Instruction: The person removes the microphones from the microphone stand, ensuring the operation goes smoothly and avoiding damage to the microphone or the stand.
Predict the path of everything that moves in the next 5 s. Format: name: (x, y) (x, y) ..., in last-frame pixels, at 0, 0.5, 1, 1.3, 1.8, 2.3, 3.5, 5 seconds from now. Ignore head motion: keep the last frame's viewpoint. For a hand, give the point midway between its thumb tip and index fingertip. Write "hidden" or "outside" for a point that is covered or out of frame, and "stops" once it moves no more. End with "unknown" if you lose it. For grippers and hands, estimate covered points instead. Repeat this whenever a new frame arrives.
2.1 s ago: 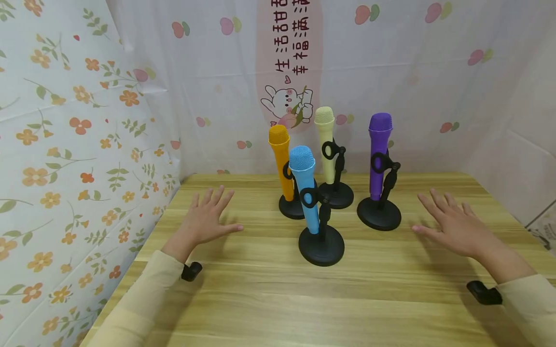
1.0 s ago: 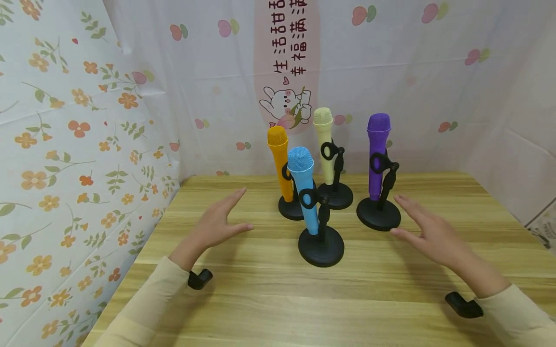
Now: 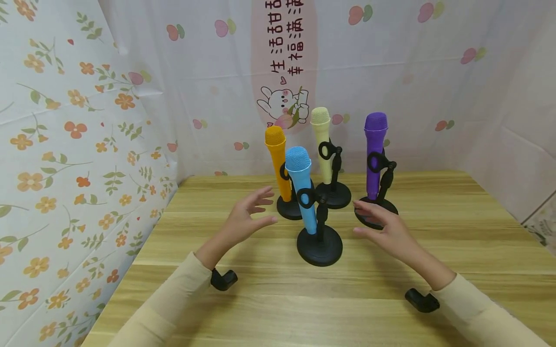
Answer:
left hand: (278, 203) (287, 193) (292, 184) (295, 180) (301, 178) (305, 179) stops
right hand: (358, 216) (343, 213) (335, 210) (331, 209) (327, 211) stops

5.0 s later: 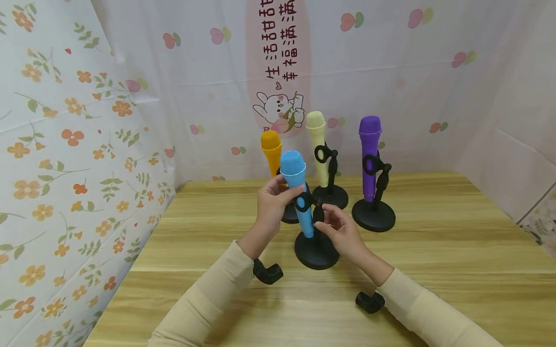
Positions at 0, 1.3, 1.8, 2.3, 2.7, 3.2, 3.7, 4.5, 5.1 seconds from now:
blue toy microphone: (299, 193) (298, 191) (296, 188) (295, 185) (292, 182) (289, 179) (287, 177) (281, 174) (277, 174)
left hand: (302, 180) (301, 180) (299, 176) (297, 172) (295, 168) (290, 163) (285, 161) (276, 157) (271, 158)

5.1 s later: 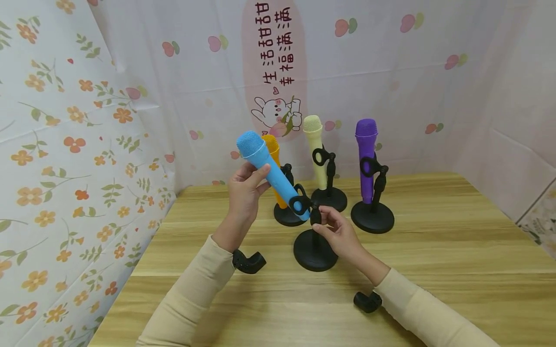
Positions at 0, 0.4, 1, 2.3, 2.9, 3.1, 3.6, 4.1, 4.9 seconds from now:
blue toy microphone: (275, 176) (271, 177) (267, 178) (261, 194) (258, 206) (256, 211) (247, 223) (238, 234) (220, 249)
black microphone stand: (316, 231) (316, 231) (316, 231) (315, 230) (315, 231) (315, 231) (316, 232) (312, 229) (290, 222)
left hand: (268, 161) (264, 162) (257, 163) (256, 176) (252, 185) (251, 189) (245, 199) (237, 208) (221, 222)
right hand: (318, 219) (319, 219) (319, 219) (319, 218) (320, 218) (320, 218) (319, 219) (314, 215) (292, 208)

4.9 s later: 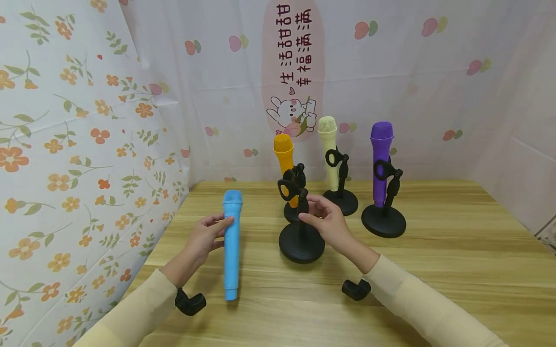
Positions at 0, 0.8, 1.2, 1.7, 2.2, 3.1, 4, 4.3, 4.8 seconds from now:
blue toy microphone: (232, 244) (212, 255) (201, 262) (192, 268) (186, 274) (185, 280) stops
black microphone stand: (302, 221) (281, 212) (268, 205) (258, 199) (252, 196) (250, 191) stops
left hand: (234, 218) (216, 228) (207, 235) (199, 240) (196, 248) (195, 253) stops
right hand: (304, 208) (280, 201) (267, 192) (256, 186) (250, 183) (249, 179) (254, 178) stops

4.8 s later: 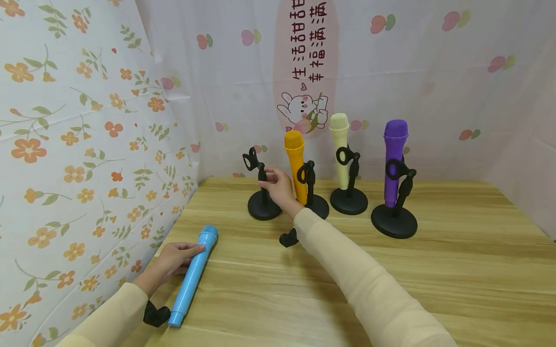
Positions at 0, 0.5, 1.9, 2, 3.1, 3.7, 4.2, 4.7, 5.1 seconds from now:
left hand: (205, 249) (206, 249) (205, 247) (205, 247) (200, 231) (214, 220) (233, 212) (249, 203) (261, 196)
right hand: (263, 175) (262, 175) (262, 175) (263, 175) (267, 183) (274, 190) (280, 197) (293, 198) (307, 195)

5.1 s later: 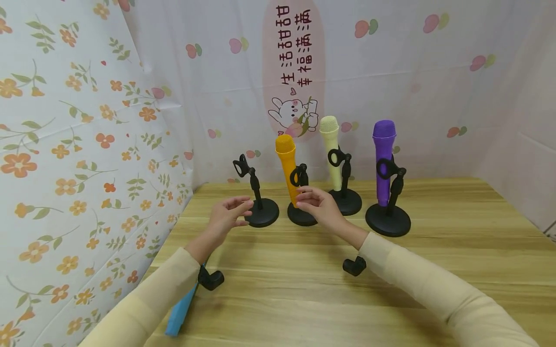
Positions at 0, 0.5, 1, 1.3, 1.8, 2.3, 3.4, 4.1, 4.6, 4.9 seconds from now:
left hand: (254, 200) (267, 191) (278, 180) (283, 174) (288, 165) (290, 161) (291, 159) stops
right hand: (300, 197) (313, 188) (316, 182) (314, 179) (311, 177) stops

